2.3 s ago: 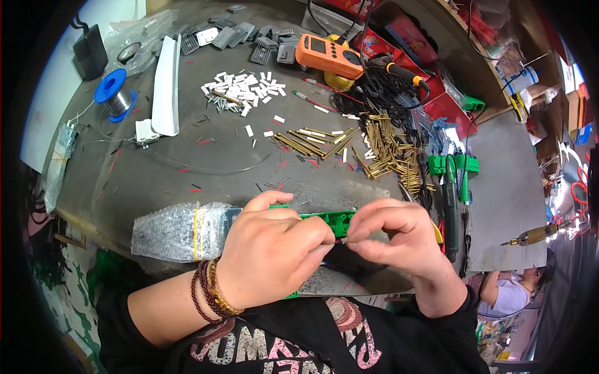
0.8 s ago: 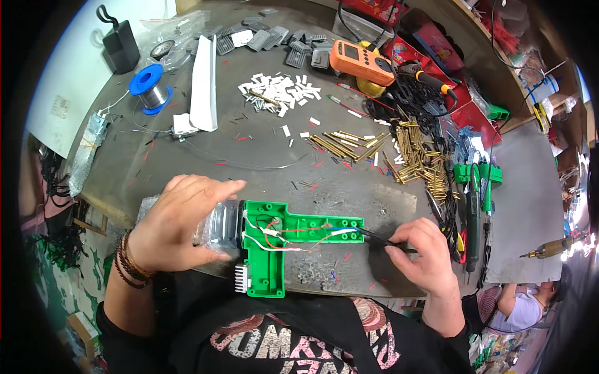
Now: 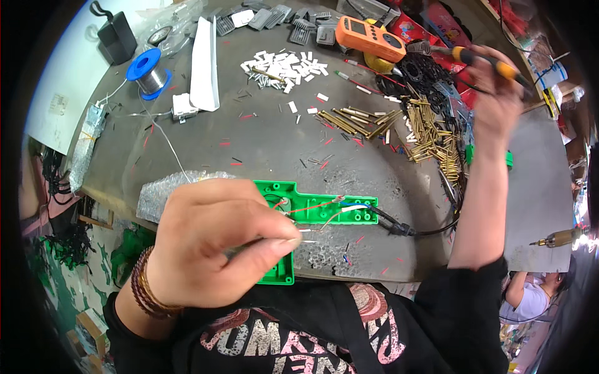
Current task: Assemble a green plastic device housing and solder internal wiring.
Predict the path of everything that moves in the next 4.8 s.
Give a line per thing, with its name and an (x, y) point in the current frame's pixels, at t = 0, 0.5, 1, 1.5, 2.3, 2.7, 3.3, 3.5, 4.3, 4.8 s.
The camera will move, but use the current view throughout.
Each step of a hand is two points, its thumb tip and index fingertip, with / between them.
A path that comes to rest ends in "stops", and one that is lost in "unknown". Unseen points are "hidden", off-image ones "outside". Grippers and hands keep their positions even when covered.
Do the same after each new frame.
black and yellow soldering iron: (468, 57) (456, 151) (453, 147) (457, 148) (421, 170) (417, 170) (428, 159) (430, 157) (430, 155) (442, 153)
strand of solder wire: (304, 241) (317, 191) (317, 185) (312, 184) (301, 236) (301, 239) (294, 214) (299, 202) (297, 192) (260, 158)
left hand: (278, 236)/(280, 235) (287, 196)/(290, 193) (286, 187)/(292, 184) (283, 191)/(289, 182) (277, 242)/(279, 237) (279, 244)/(279, 236) (261, 220)/(264, 216) (265, 209)/(267, 203) (266, 198)/(269, 190) (233, 165)/(231, 125)
right hand: (475, 57)/(484, 44) (507, 134)/(485, 117) (503, 135)/(483, 115) (509, 140)/(488, 118) (479, 133)/(453, 120) (476, 133)/(449, 120) (482, 140)/(459, 121) (487, 140)/(463, 120) (487, 142)/(465, 118) (496, 143)/(475, 119)

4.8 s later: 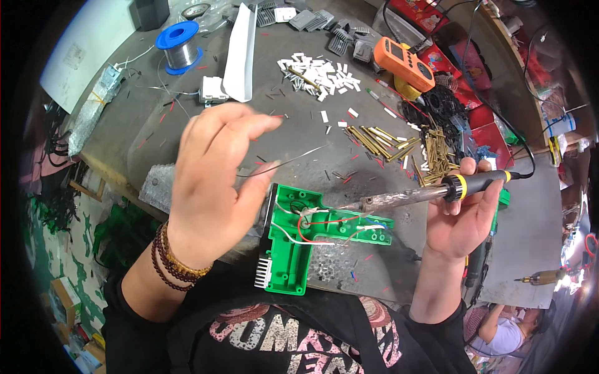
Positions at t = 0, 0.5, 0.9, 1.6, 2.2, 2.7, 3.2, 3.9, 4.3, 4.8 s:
green plastic device housing with wiring: (294, 224) (294, 224) (294, 224) (294, 224) (294, 224) (294, 224) (294, 224) (302, 211) (290, 211) (298, 218)
black and yellow soldering iron: (456, 187) (481, 98) (457, 93) stops
strand of solder wire: (285, 163) (292, 150) (297, 142) stops
left hand: (259, 166)/(271, 125) (276, 143)/(261, 96) (305, 261)/(309, 248) (303, 251)/(306, 245) (304, 250)/(309, 243) (304, 251)/(307, 246) (301, 256)/(302, 246) (262, 234)/(276, 218) (242, 229)/(253, 210) (203, 98)/(211, 80)
right hand: (501, 184)/(487, 161) (485, 99)/(488, 95) (406, 204)/(409, 195) (350, 249)/(349, 239) (350, 251)/(355, 239) (352, 243)/(358, 235) (349, 252)/(347, 239) (299, 261)/(288, 238) (292, 255)/(287, 238) (301, 289)/(288, 265)

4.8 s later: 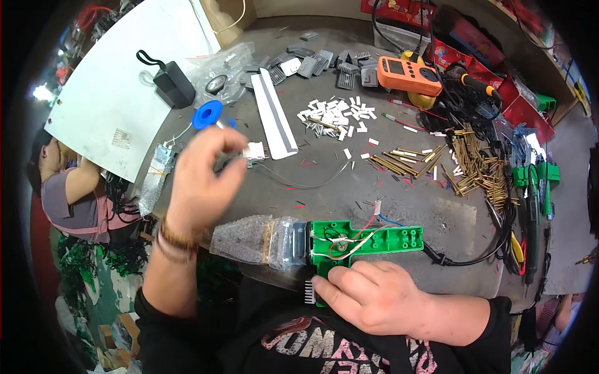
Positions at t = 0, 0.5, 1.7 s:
small white and metal switch component: (254, 151) (262, 103) hidden
left hand: (238, 165)/(240, 151) (257, 120)/(261, 92) (336, 319)/(340, 315)
right hand: (339, 302)/(325, 282) (343, 301)/(330, 284) (425, 332)/(416, 317)

